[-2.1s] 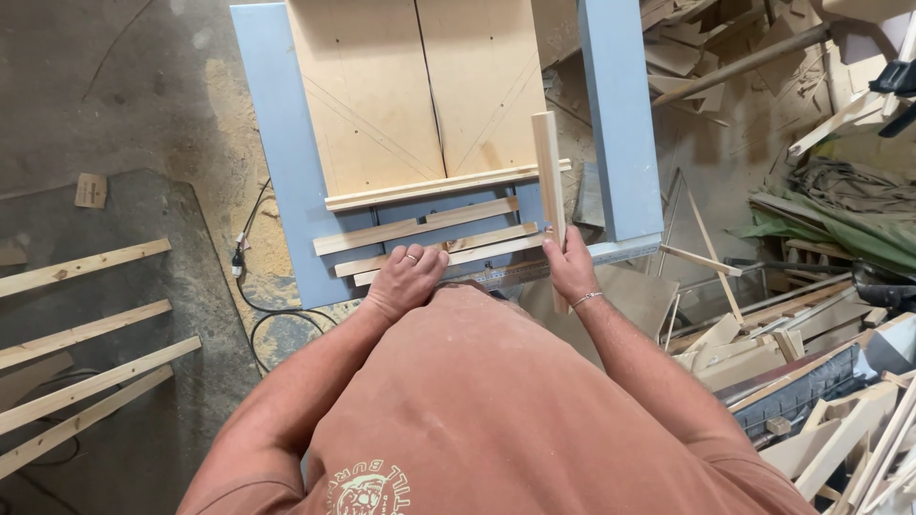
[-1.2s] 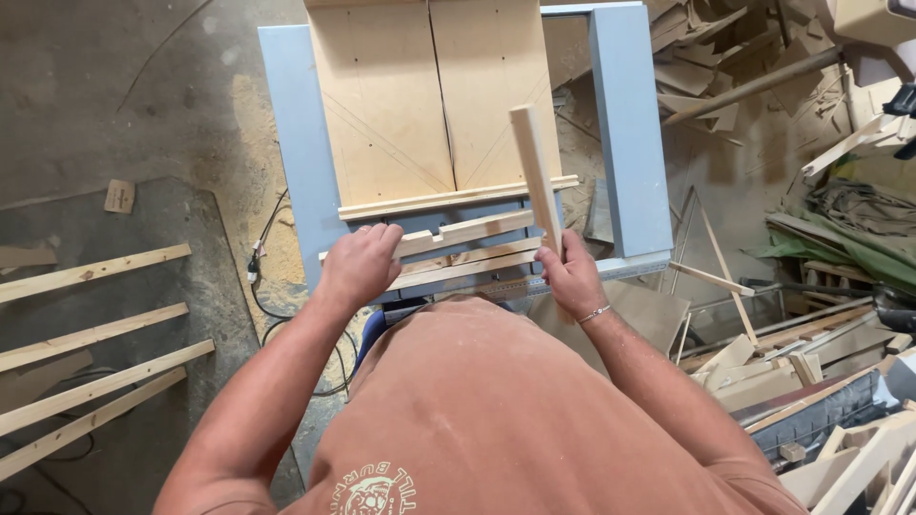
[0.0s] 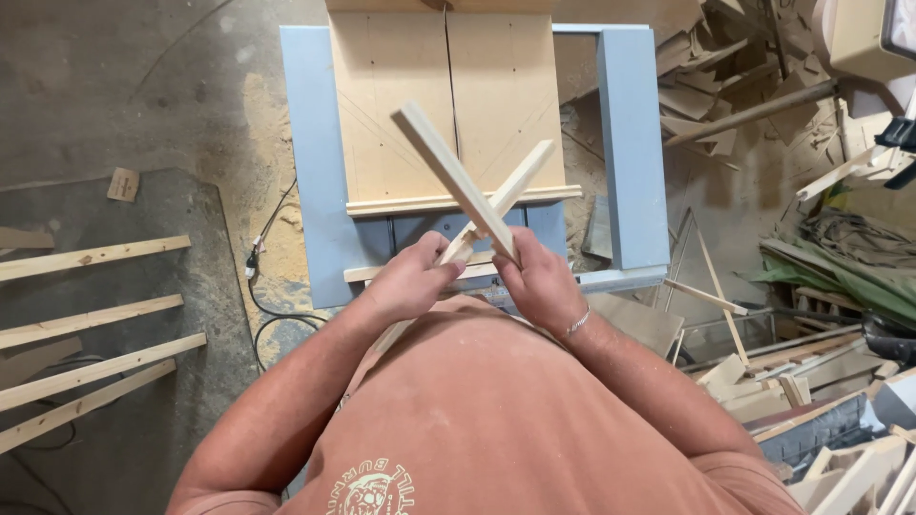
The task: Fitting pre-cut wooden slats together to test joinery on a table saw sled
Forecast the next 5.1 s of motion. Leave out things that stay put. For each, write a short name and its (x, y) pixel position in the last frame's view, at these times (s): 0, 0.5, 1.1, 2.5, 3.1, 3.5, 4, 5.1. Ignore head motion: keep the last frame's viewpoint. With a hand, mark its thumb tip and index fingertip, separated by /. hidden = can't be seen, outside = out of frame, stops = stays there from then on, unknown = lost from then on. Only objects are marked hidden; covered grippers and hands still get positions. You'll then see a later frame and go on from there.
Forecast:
notched wooden slat: (490, 222) (488, 228) (484, 229) (574, 202) (458, 222) (460, 225) (627, 122) (570, 170)
notched wooden slat: (467, 239) (470, 246) (466, 250) (440, 224) (445, 241) (444, 238) (447, 201) (464, 177)
left hand: (462, 269)/(452, 257) (463, 273)/(461, 254) (465, 274)/(459, 252) (420, 246)/(412, 217) (444, 250)/(448, 242) (440, 246)/(446, 238) (427, 219)/(427, 203) (435, 199)/(433, 170)
right hand: (496, 259)/(501, 241) (497, 258)/(513, 253) (489, 259)/(506, 250) (551, 236)/(556, 234) (472, 256)/(483, 242) (470, 251)/(480, 238) (594, 157)/(608, 156) (561, 182)/(560, 172)

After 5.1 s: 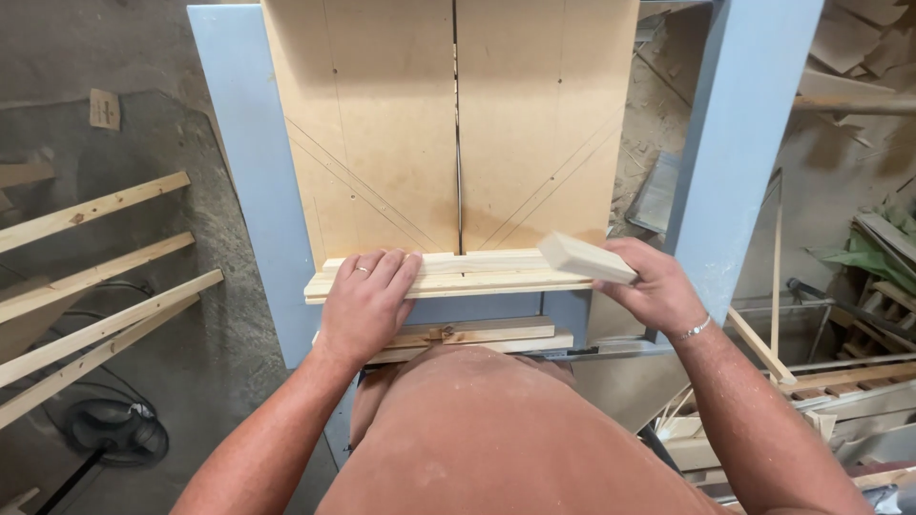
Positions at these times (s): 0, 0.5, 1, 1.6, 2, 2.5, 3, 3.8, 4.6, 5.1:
notched wooden slat: (608, 266) (603, 313) (602, 307) (602, 289) (601, 283) (600, 281) (601, 260) (579, 208) (684, 279) (697, 477)
notched wooden slat: (461, 263) (454, 258) (455, 254) (453, 238) (453, 233) (451, 230) (448, 212) (454, 214) (467, 305) (438, 432)
plywood table saw sled: (457, 122) (457, 122) (462, 117) (460, 100) (459, 95) (459, 93) (456, 79) (451, 34) (461, 138) (461, 138)
left hand: (420, 290)/(418, 257) (409, 274)/(408, 254) (405, 269)/(407, 251) (403, 250)/(404, 231) (405, 247)/(402, 228) (406, 246)/(401, 225) (400, 224)/(397, 205) (406, 236)/(394, 215) (371, 338)/(332, 314) (446, 480)/(437, 433)
right hand: (591, 282)/(594, 264) (586, 286)/(608, 282) (584, 281)/(606, 279) (582, 264)/(606, 261) (582, 257)/(605, 255) (582, 255)/(604, 252) (585, 236)/(607, 234) (585, 236)/(589, 208) (626, 308)/(637, 313) (607, 489)/(617, 462)

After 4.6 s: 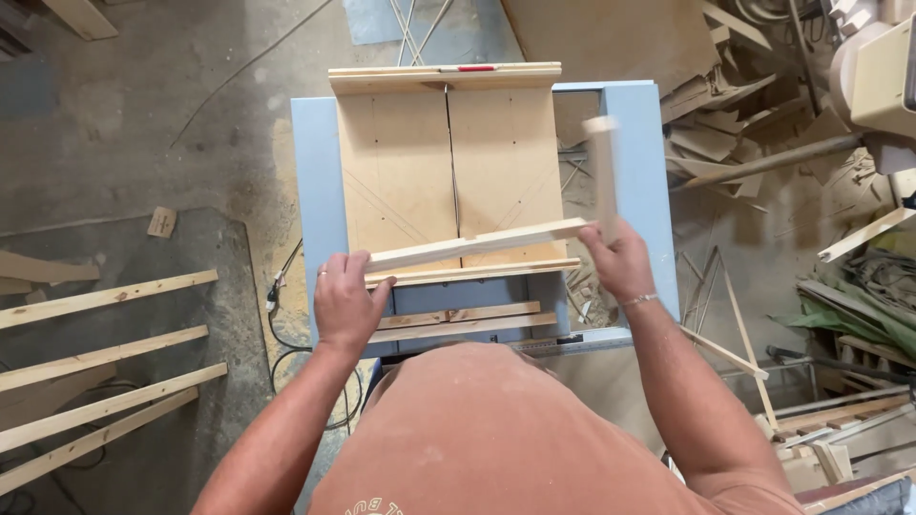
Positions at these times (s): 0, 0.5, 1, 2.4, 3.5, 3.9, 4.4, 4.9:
notched wooden slat: (605, 205) (604, 217) (502, 336) (515, 329) (541, 236) (545, 244) (563, 265) (562, 255)
notched wooden slat: (465, 245) (451, 292) (415, 310) (434, 303) (440, 258) (454, 257) (455, 253) (457, 245)
left hand: (395, 282)/(367, 258) (459, 326)/(450, 307) (418, 351)/(439, 302) (423, 351)/(441, 295) (417, 274)/(412, 248) (428, 287)/(418, 253) (401, 270)/(399, 248) (405, 255)/(398, 242)
right hand: (575, 235)/(585, 243) (560, 250)/(565, 242) (493, 353)/(494, 324) (496, 342)/(504, 330) (539, 259)/(542, 243) (550, 259)/(555, 245) (557, 265)/(557, 254) (554, 258)/(546, 243)

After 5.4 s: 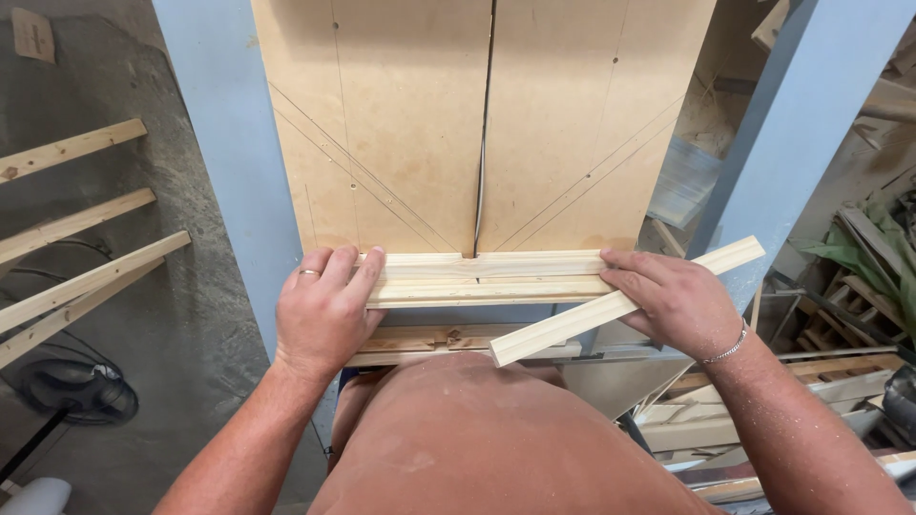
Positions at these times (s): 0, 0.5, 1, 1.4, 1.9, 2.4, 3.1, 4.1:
notched wooden slat: (627, 300) (626, 289) (625, 289) (625, 287) (624, 284) (627, 275) (646, 192) (624, 297)
notched wooden slat: (469, 265) (471, 254) (469, 251) (468, 249) (467, 246) (468, 238) (466, 162) (463, 299)
plywood table saw sled: (485, 100) (485, 88) (485, 83) (483, 80) (483, 76) (483, 64) outside (476, 207)
left hand: (385, 279)/(376, 258) (378, 266)/(373, 244) (379, 263)/(370, 243) (356, 267)/(368, 236) (360, 264)/(366, 233) (363, 261)/(364, 227) (365, 183)/(354, 159) (392, 324)/(366, 290)
right hand: (612, 303)/(605, 277) (614, 291)/(607, 266) (614, 290)/(608, 266) (627, 290)/(605, 258) (621, 286)/(605, 256) (620, 279)/(606, 247) (633, 208)/(625, 180) (600, 333)/(612, 310)

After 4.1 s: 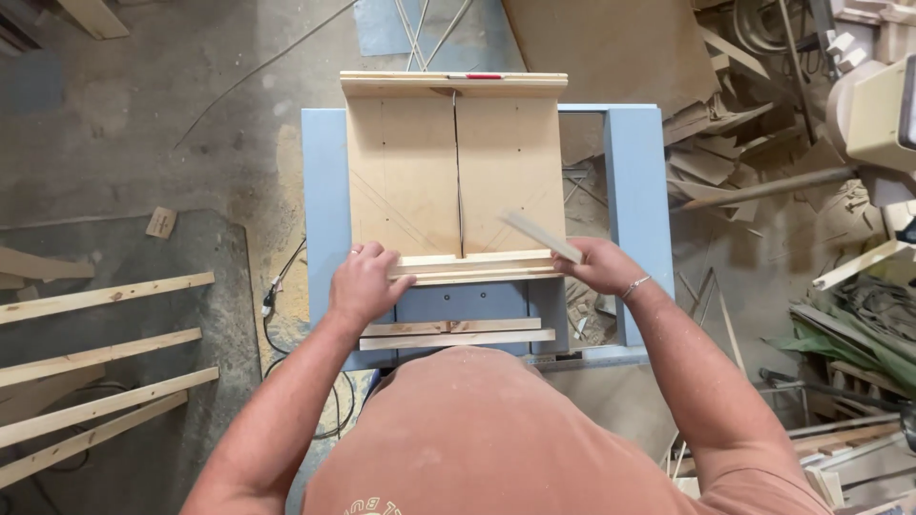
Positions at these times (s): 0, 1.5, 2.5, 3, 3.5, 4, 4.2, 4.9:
notched wooden slat: (558, 246) (536, 313) (507, 340) (508, 350) (502, 338) (466, 325) (471, 331) (445, 297)
notched wooden slat: (458, 260) (482, 292) (455, 341) (444, 361) (415, 327) (348, 264) (358, 250) (426, 304)
left hand: (413, 282)/(396, 263) (420, 326)/(416, 357) (475, 396)/(440, 347) (463, 420)/(430, 372) (420, 371)/(430, 319) (359, 287)/(345, 270) (355, 281)/(337, 276) (429, 330)/(441, 304)
right hand: (551, 272)/(557, 263) (523, 328)/(535, 306) (502, 333)/(507, 318) (517, 342)/(520, 336) (519, 339)/(522, 318) (501, 351)/(514, 340) (510, 374)/(521, 363) (449, 334)/(459, 310)

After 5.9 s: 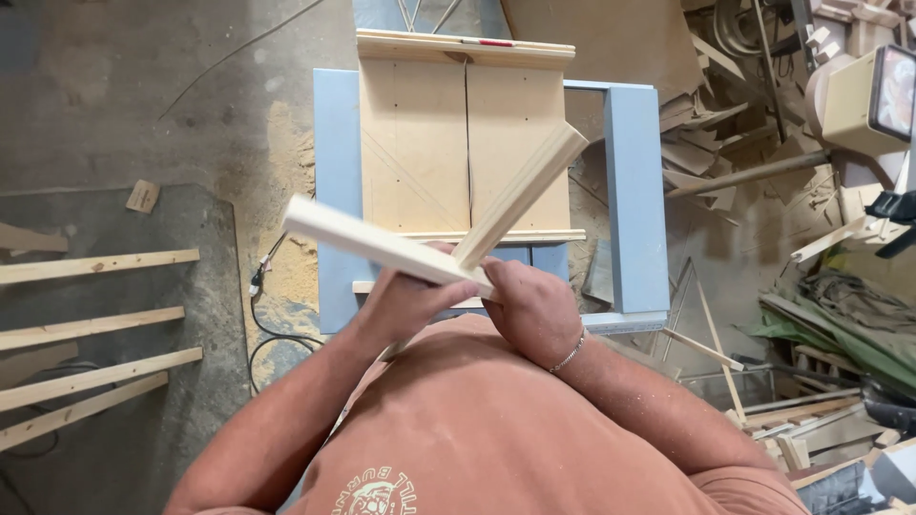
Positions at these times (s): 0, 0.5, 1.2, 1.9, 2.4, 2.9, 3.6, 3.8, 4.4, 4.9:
notched wooden slat: (447, 272) (437, 299) (495, 261) (498, 216) (496, 206) (492, 210) (539, 179) (503, 209) (487, 224) (477, 217)
notched wooden slat: (465, 259) (458, 278) (448, 234) (479, 239) (476, 234) (472, 239) (466, 262) (462, 273) (460, 257) (466, 242)
left hand: (482, 287)/(467, 273) (474, 326)/(472, 288) (428, 273)/(425, 270) (471, 267)/(473, 274) (468, 262)/(477, 254) (468, 259)/(470, 261) (451, 281)/(451, 253) (447, 279)/(444, 265) (445, 257)/(441, 261) (442, 247)/(444, 211)
right hand: (485, 291)/(491, 275) (479, 325)/(506, 303) (520, 307)/(524, 275) (516, 254)/(517, 240) (509, 248)/(518, 249) (504, 246)/(514, 257) (546, 229)/(552, 222) (548, 230)/(546, 210) (514, 233)/(518, 221) (519, 239)/(516, 212)

